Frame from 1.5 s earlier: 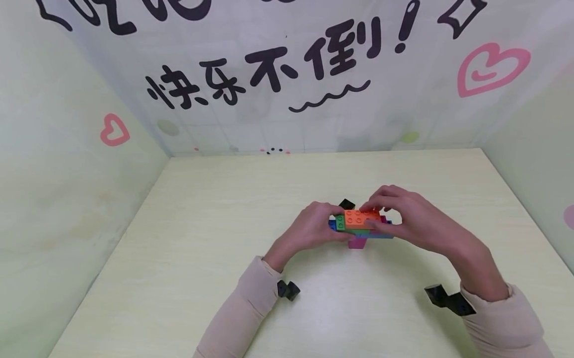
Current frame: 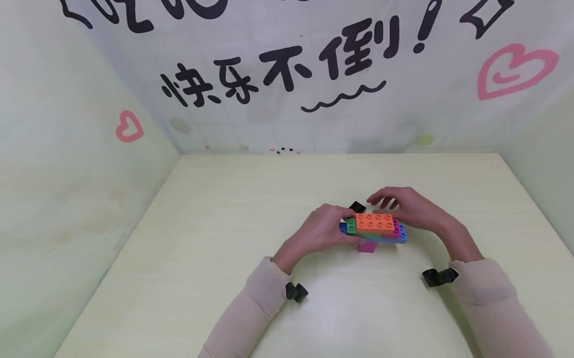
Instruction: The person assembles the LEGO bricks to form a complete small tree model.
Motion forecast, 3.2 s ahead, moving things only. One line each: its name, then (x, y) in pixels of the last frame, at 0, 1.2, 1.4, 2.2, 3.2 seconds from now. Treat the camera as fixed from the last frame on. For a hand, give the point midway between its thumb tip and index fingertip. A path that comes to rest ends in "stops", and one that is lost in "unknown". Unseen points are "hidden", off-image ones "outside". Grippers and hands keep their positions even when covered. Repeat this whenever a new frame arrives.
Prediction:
small black LEGO brick: (357, 207) (357, 207) (360, 207) (374, 196) (381, 218)
left hand: (364, 236) (355, 206) (363, 209) (373, 199) (380, 226)
right hand: (377, 213) (386, 235) stops

